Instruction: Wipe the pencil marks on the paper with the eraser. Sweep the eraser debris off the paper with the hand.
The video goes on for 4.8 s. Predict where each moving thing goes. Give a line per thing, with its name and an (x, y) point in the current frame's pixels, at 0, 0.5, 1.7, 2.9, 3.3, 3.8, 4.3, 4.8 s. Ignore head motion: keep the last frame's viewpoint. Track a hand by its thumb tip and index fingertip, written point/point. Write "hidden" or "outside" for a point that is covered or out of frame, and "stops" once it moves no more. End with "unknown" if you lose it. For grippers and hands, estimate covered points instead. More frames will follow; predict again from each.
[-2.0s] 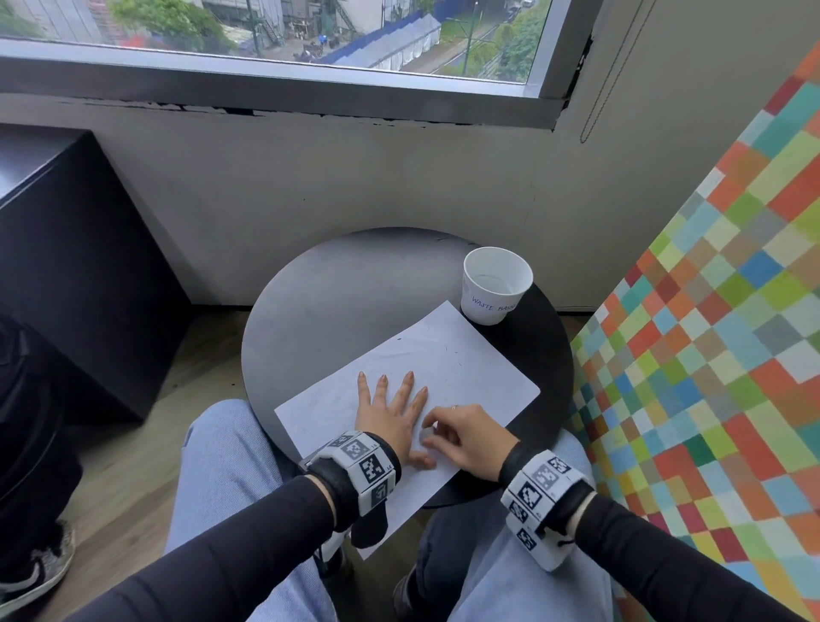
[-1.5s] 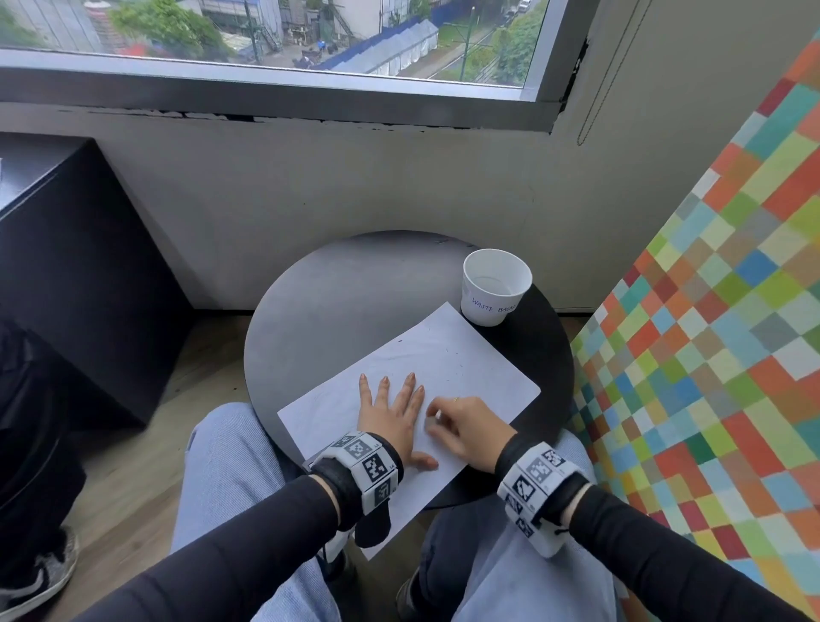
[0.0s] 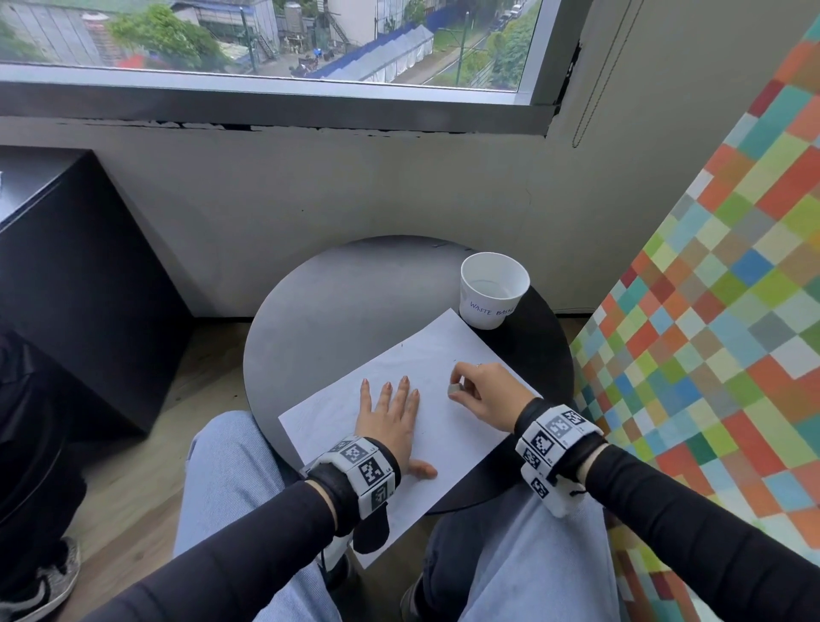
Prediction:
white sheet of paper: (410, 421) (410, 421) (412, 424) (409, 425) (410, 431) (411, 428) (395, 399) (390, 389)
small white eraser: (455, 389) (440, 397) (479, 387) (443, 417) (443, 426) (446, 422) (498, 412) (460, 402)
left hand: (435, 464)/(414, 384) (435, 467)/(421, 386) (423, 477)/(417, 386) (438, 456)/(415, 376) (439, 475)/(421, 392) (441, 471)/(422, 393) (430, 431)/(403, 364) (459, 420)/(468, 385)
right hand: (452, 391)/(455, 389) (437, 401)/(436, 398) (478, 385)/(479, 385) (444, 414)/(446, 418) (443, 423)/(446, 427) (444, 419)/(446, 420) (497, 415)/(498, 415) (456, 405)/(475, 392)

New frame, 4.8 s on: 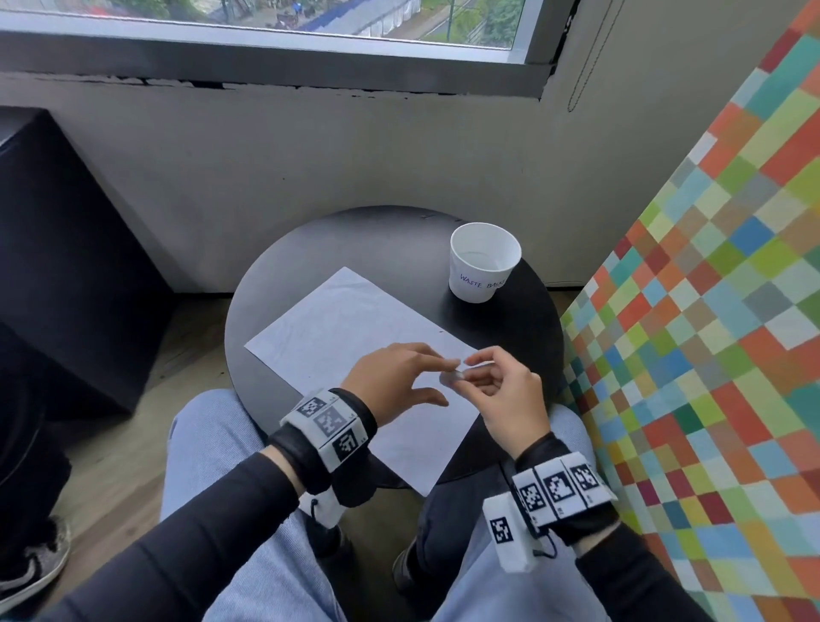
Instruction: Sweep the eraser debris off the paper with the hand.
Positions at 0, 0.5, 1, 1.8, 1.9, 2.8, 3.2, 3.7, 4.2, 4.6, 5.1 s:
small white eraser: (450, 377) (382, 392) hidden hidden hidden (372, 388) stops
left hand: (449, 395)/(458, 360) (388, 389)/(379, 391) (394, 449)/(388, 363) (385, 459)/(388, 361) (385, 459)/(387, 359) (383, 457)/(364, 349) stops
right hand: (446, 380)/(465, 367) (443, 475)/(436, 437) (450, 479)/(448, 431) (456, 438)/(453, 382) (432, 481)/(415, 421) (396, 454)/(385, 408) (402, 439)/(399, 390) (430, 440)/(425, 388) (440, 434)/(437, 377) (443, 390)/(444, 349) (462, 422)/(456, 373)

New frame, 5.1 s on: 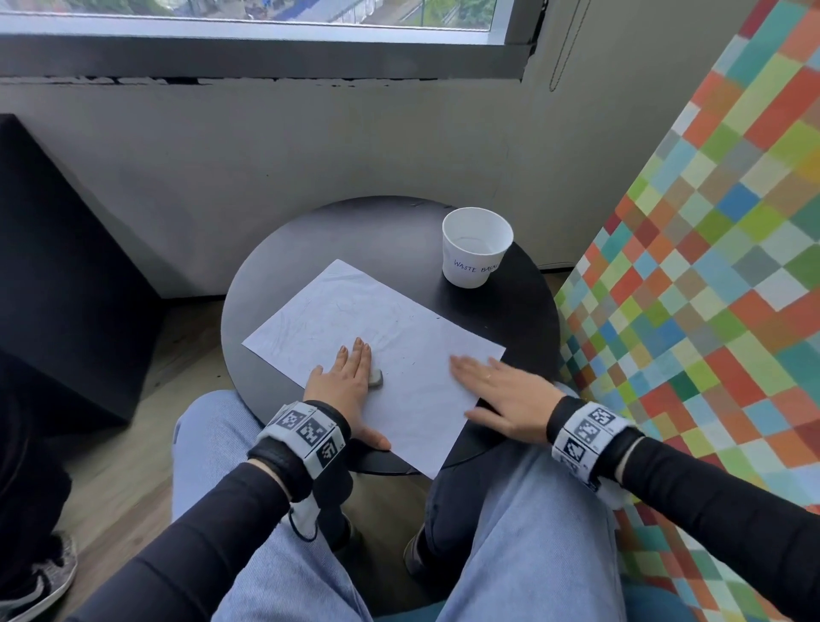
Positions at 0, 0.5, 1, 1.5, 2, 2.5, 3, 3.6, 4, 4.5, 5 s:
small white eraser: (374, 378) (374, 378) (374, 378) (374, 378) (374, 378) (374, 378) (379, 378) (407, 376) (460, 376) (455, 408) (453, 411)
left hand: (389, 446)/(365, 342) (391, 446)/(365, 342) (391, 447)/(365, 342) (390, 446)/(366, 343) (389, 447)/(365, 344) (391, 445)/(365, 342) (394, 388)/(386, 346) (414, 372)/(407, 366) (453, 407)/(455, 342) (436, 444)/(447, 370) (437, 446)/(448, 370)
right hand: (466, 405)/(457, 358) (472, 413)/(467, 364) (459, 467)/(448, 418) (464, 417)/(457, 370) (471, 408)/(471, 358) (470, 408)/(467, 361) (458, 365)/(465, 327) (443, 386)/(442, 371) (465, 374)/(466, 373) (460, 402)/(462, 397) (457, 405)/(457, 401)

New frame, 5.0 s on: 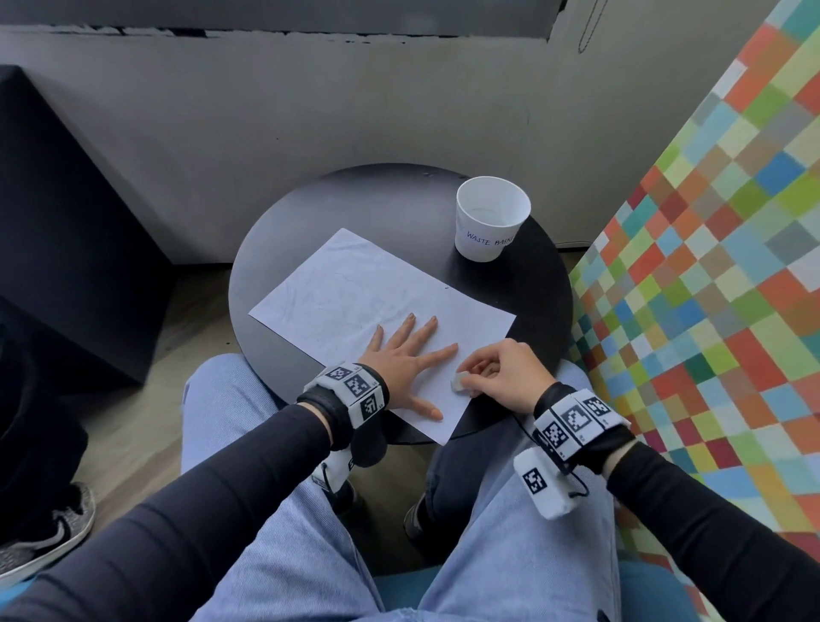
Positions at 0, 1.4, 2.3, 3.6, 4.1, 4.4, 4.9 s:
white sheet of paper: (384, 324) (381, 331) (380, 330) (389, 363) stops
small white eraser: (459, 383) (444, 361) (427, 351) (439, 330) (424, 343) (426, 337) (401, 366)
left hand: (441, 418)/(455, 343) (397, 396)/(404, 318) (395, 400)/(407, 321) (407, 394)/(396, 307) stops
right hand: (463, 378)/(463, 375) (445, 360)/(448, 359) (432, 345)/(435, 343) (440, 329)/(447, 328) (418, 353)/(419, 353) (426, 338)/(427, 339) (411, 352)/(412, 352)

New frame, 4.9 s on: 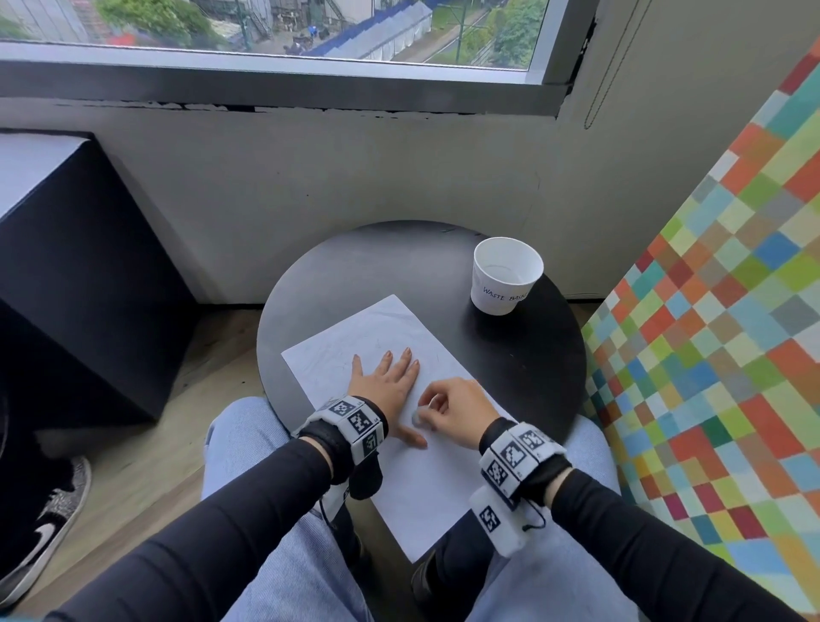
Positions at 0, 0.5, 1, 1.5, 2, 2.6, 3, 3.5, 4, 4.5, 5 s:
small white eraser: (419, 417) (429, 394) (428, 384) (413, 412) (414, 395) (465, 345) (515, 392) stops
left hand: (427, 446)/(413, 357) (427, 446)/(410, 358) (428, 445)/(410, 357) (427, 446)/(409, 357) (429, 445)/(408, 356) (428, 447)/(407, 357) (425, 448)/(410, 362) (346, 429)/(340, 374) (355, 449)/(343, 373) (350, 424)/(344, 376) (338, 407)/(343, 378)
right hand: (428, 403)/(429, 403) (430, 393)/(430, 393) (426, 386)/(428, 385) (415, 407)/(417, 402) (415, 396)/(418, 395) (465, 344)/(473, 344) (510, 389)/(524, 394) (418, 468)/(412, 427) (382, 488)/(380, 427) (378, 461)/(387, 415) (367, 486)/(363, 433)

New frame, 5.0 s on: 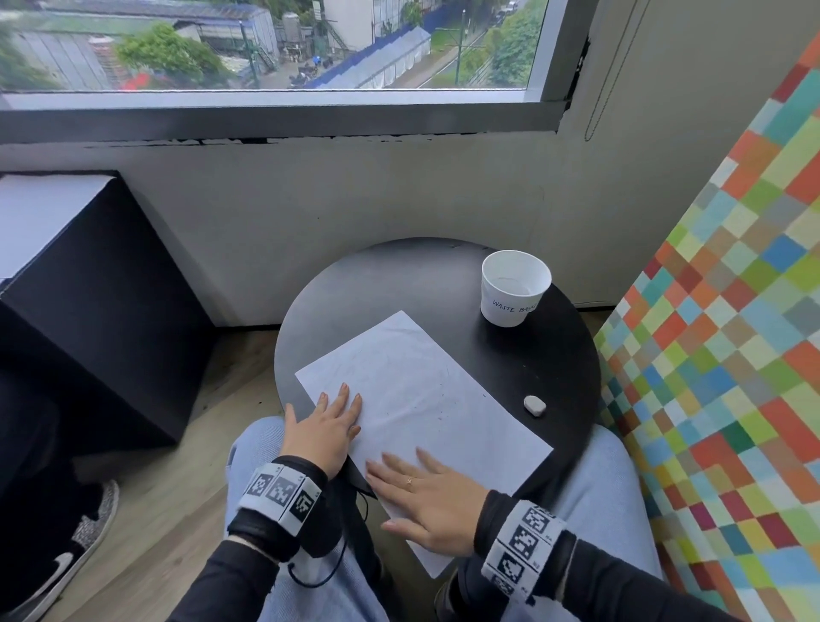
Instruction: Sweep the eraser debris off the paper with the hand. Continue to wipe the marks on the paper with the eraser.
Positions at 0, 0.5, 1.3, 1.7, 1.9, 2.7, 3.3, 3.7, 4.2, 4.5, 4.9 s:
left hand: (356, 423)/(359, 395) (356, 423)/(359, 394) (359, 423)/(360, 392) (358, 424)/(359, 394) (359, 423)/(360, 392) (358, 425)/(361, 393) (358, 425)/(360, 393) (360, 424)/(361, 392) (360, 422)/(358, 391) (419, 387)/(410, 353) (454, 414)/(430, 364)
right hand: (388, 501)/(381, 448) (416, 429)/(429, 387) (446, 446)/(451, 406) (472, 437)/(469, 382) (439, 511)/(423, 446) (429, 424)/(449, 377) (434, 421)/(456, 373) (437, 399)/(456, 358) (518, 382)/(534, 356) (534, 400)/(557, 406) (528, 396)/(538, 399)

